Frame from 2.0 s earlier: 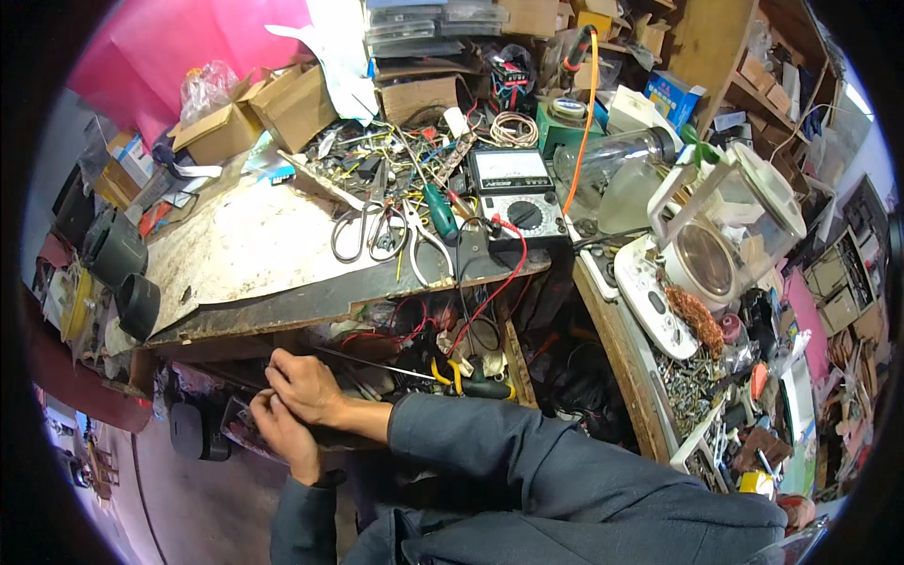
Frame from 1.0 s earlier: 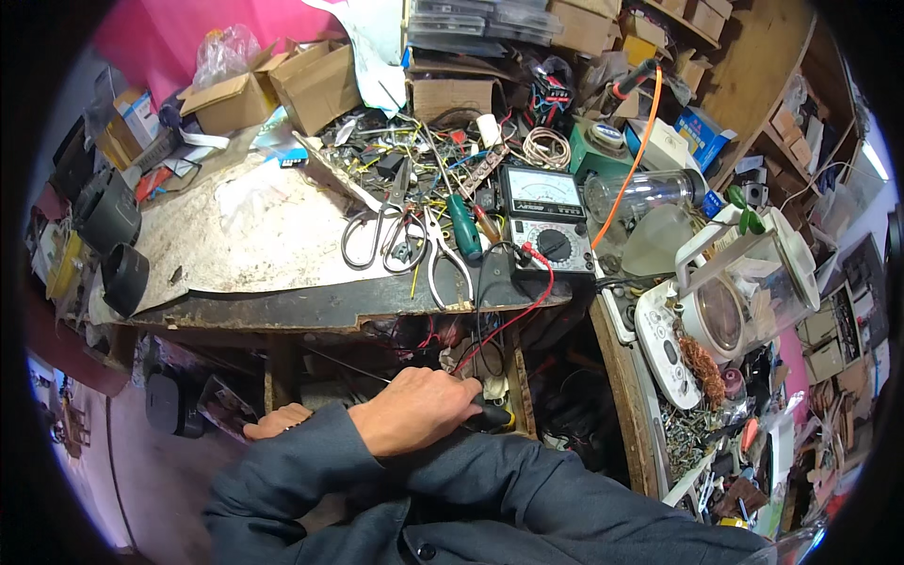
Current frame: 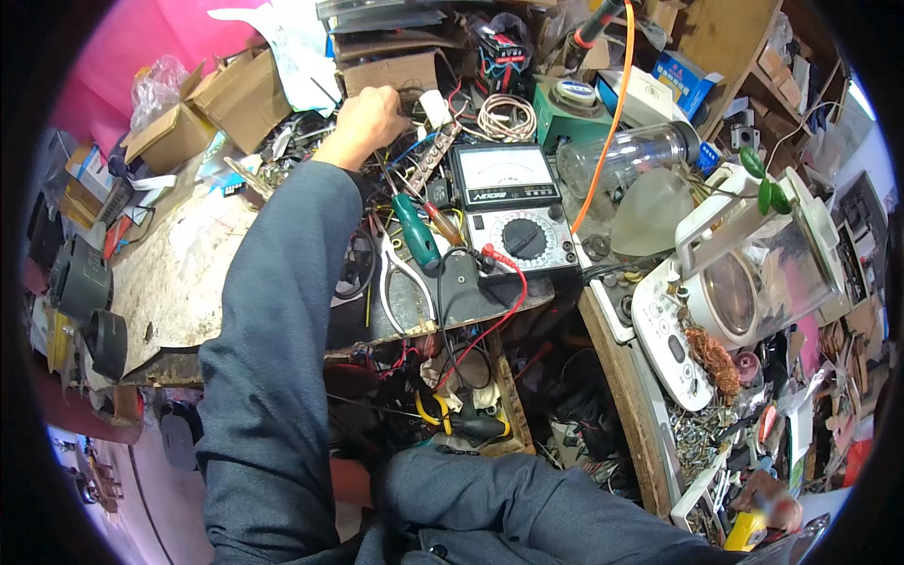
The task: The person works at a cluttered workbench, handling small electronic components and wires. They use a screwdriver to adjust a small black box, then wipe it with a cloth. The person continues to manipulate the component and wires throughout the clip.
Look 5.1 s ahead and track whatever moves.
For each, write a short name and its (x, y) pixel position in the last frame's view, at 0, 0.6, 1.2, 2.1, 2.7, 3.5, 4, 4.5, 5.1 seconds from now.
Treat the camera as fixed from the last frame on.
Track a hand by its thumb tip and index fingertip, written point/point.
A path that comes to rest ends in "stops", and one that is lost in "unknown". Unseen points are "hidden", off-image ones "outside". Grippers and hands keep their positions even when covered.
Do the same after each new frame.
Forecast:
small black rocker switch with red button: hidden (317, 122) (311, 171) (294, 224) (294, 241) (274, 292) (241, 441) (266, 413) (266, 411)
pair of red and black multimeter probes: hidden (344, 425) (344, 425) (344, 425) (344, 425) (344, 425) (344, 425) (344, 425) (330, 408)
left hand: (404, 120)/(390, 112) (306, 108)/(325, 104) (294, 157)/(335, 150) (298, 239)/(297, 210) (298, 251)/(292, 235) (251, 302)/(260, 304) (235, 451)/(224, 428) (263, 420)/(255, 400) (263, 419)/(258, 400)
right hand: (293, 471)/(297, 448) (283, 491)/(252, 464) (281, 489)/(255, 462) (283, 491)/(272, 469) (275, 487)/(257, 467) (295, 490)/(282, 475) (288, 428)/(287, 418) (318, 390)/(339, 375) (315, 404)/(330, 400)

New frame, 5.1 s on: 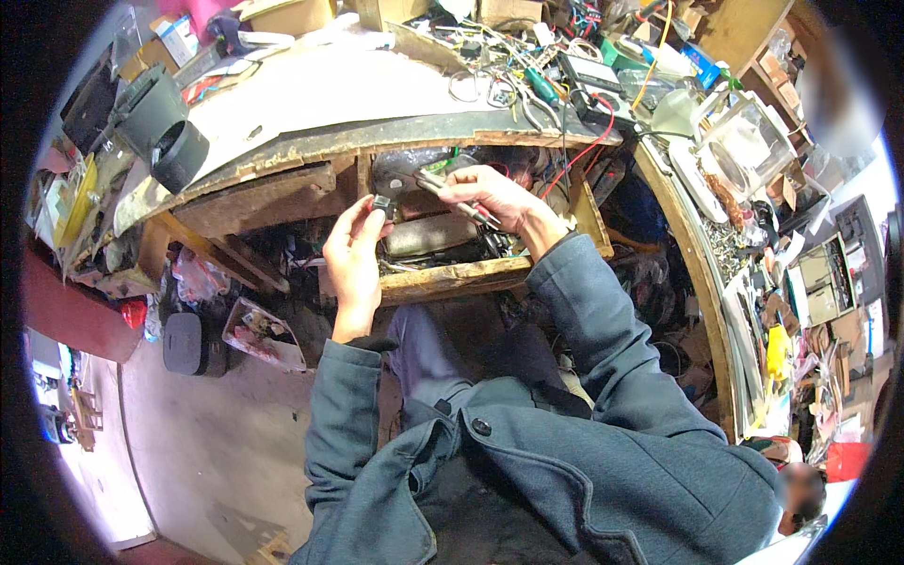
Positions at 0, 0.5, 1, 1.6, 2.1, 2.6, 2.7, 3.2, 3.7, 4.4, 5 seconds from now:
small black rocker switch with red button: (383, 206) (390, 204) (390, 209) (399, 210) (397, 210) (392, 213) (393, 214) (393, 215) (394, 214) stops
pair of red and black multimeter probes: (458, 199) (451, 200) (451, 183) (460, 179) stops
left hand: (378, 212)/(374, 197) (378, 206)/(388, 194) (379, 209)/(392, 200) (384, 207)/(398, 201) (381, 206)/(397, 205) (375, 208)/(383, 202) (375, 207)/(382, 203) (374, 209)/(380, 204) (376, 208)/(378, 200) stops
right hand: (439, 199)/(450, 203) (449, 196)/(444, 187) (446, 171)/(438, 169) (444, 169)/(442, 171) (442, 171)/(437, 174) (437, 174)/(433, 175) (437, 175)/(433, 177) (437, 174)/(434, 177) (437, 175)/(433, 175) (447, 170)/(446, 171) (443, 170)/(440, 175)

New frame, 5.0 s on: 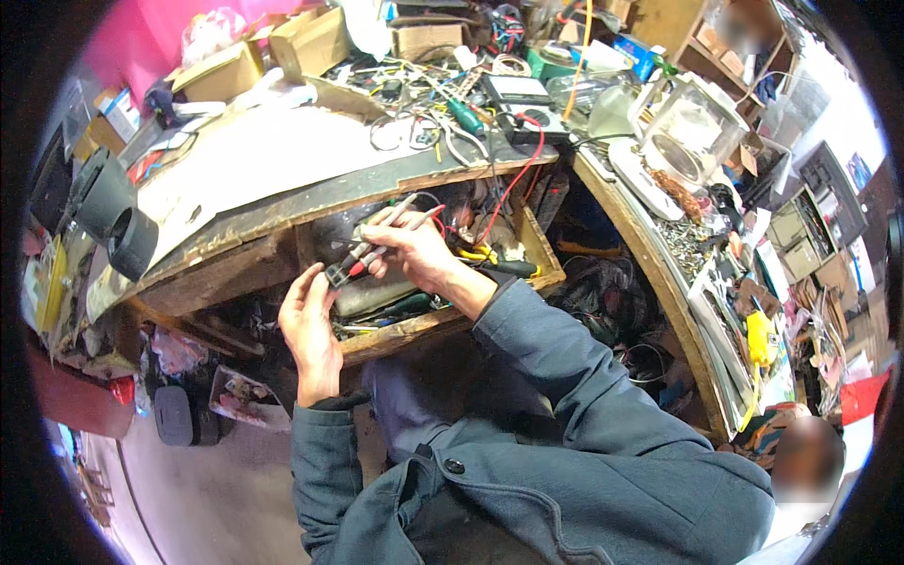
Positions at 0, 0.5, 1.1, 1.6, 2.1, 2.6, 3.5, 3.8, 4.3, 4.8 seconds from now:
pair of red and black multimeter probes: (384, 236) (393, 242) (375, 261) (375, 264) (375, 265) (388, 248) (390, 234) stops
left hand: (318, 276)/(319, 265) (317, 282)/(315, 264) (336, 289)/(320, 263) (343, 296)/(327, 266) (351, 298)/(339, 271) (310, 285)/(307, 265) (323, 282)/(325, 272) (327, 282)/(329, 271) (329, 284)/(328, 270) (318, 288)/(307, 272)
right hand: (369, 230)/(369, 234) (376, 228)/(375, 235) (352, 281)/(354, 278) (349, 284)/(351, 280) (348, 280)/(358, 292) (373, 223)/(373, 242) (383, 212)/(383, 218) (382, 214)/(382, 219) (380, 212)/(379, 222) (385, 208)/(387, 220)

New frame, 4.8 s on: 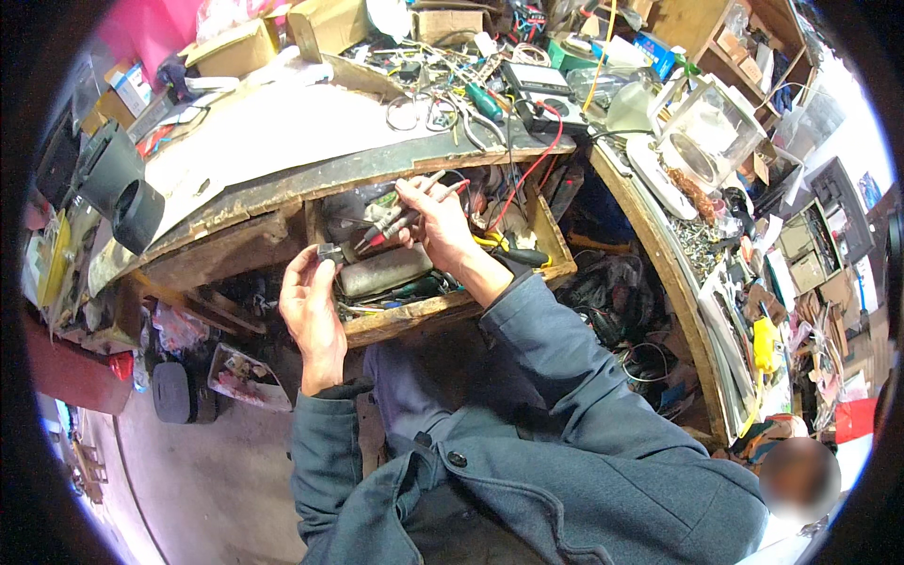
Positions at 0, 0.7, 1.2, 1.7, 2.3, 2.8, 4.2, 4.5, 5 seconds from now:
small black rocker switch with red button: (329, 256) (335, 253) (340, 255) (339, 254) (331, 267) (335, 261) (354, 246) (356, 252) (390, 296)
small thin metal screwdriver: hidden hidden hidden hidden hidden hidden hidden (393, 241) (410, 287)
left hand: (327, 263)/(316, 246) (341, 260)/(331, 242) (347, 261)/(336, 243) (346, 263)/(336, 241) (331, 274)/(321, 250) (339, 270)/(325, 246) (362, 255)/(350, 236) (361, 260)/(347, 240) (395, 311)/(383, 286)
right hand: (401, 185)/(402, 198) (401, 190)/(403, 208) (490, 97)/(480, 101) (457, 121)/(451, 137) (430, 209)/(436, 215) (434, 294)/(429, 287) (426, 297)/(418, 291) (406, 260)/(402, 245) (416, 290)/(422, 279)

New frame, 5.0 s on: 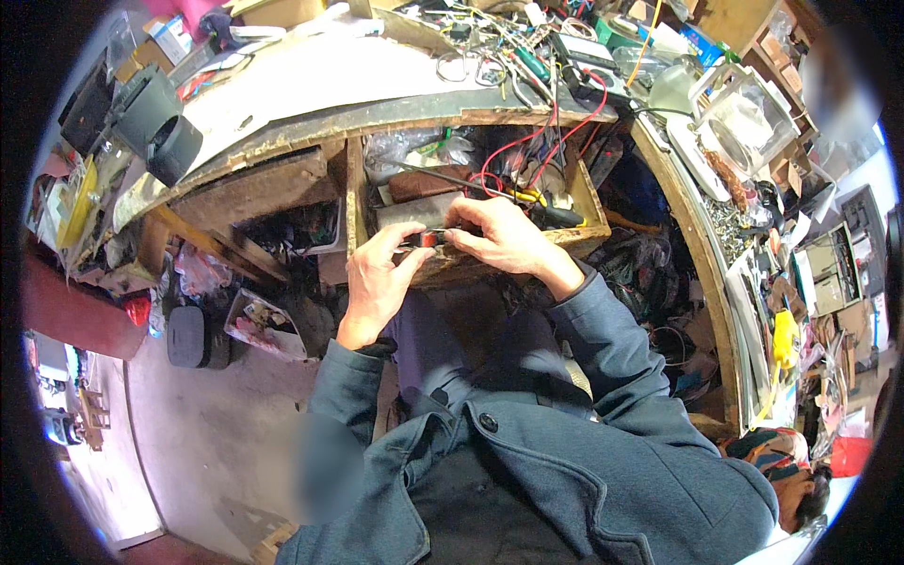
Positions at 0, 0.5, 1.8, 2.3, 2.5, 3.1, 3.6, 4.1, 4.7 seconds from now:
left hand: (427, 254)/(417, 229) (432, 260)/(420, 236) (440, 270)/(434, 236) (438, 263)/(433, 232) stops
right hand: (451, 235)/(457, 225) (452, 240)/(454, 230) (443, 246)/(451, 231) (439, 243)/(441, 229) (448, 237)/(448, 224) (445, 249)/(458, 243) (441, 253)/(453, 257) (436, 255)/(456, 253) (442, 243)/(439, 236)

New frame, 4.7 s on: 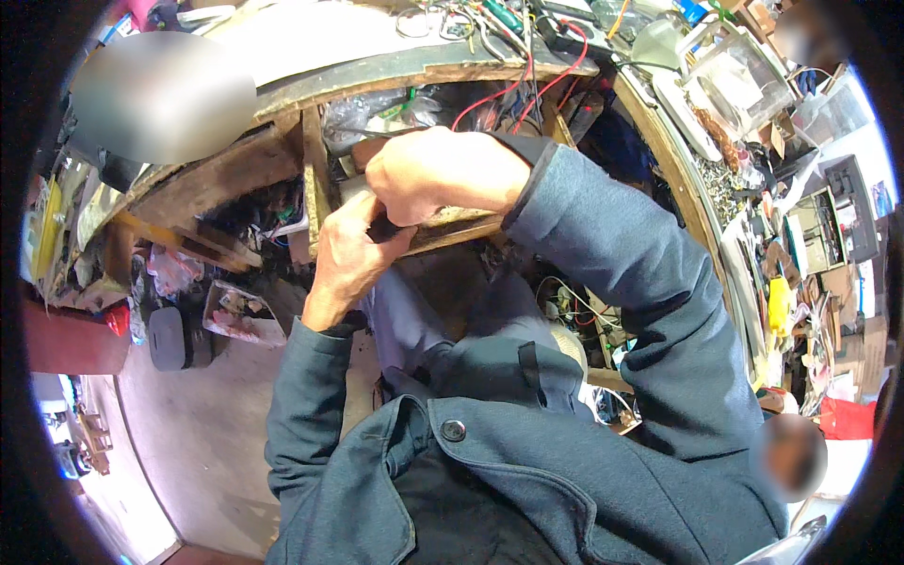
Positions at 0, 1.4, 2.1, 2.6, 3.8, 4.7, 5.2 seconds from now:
small black rocker switch with red button: (384, 227) (381, 204) (397, 223) (394, 226) (399, 231) (394, 233) (388, 231)
small thin metal screwdriver: hidden (410, 195) (413, 202) (423, 195) (412, 217) hidden hidden
left hand: (411, 231)/(401, 201) (388, 223)/(379, 193) (392, 238)/(390, 191) (400, 247)/(395, 208) (412, 248)/(402, 215) stops
right hand: (412, 216)/(408, 209) (405, 217)/(402, 186) (417, 217)/(408, 198) (428, 208)/(428, 186) (428, 229)/(425, 211) (425, 231)/(419, 212) (428, 230)/(416, 214)

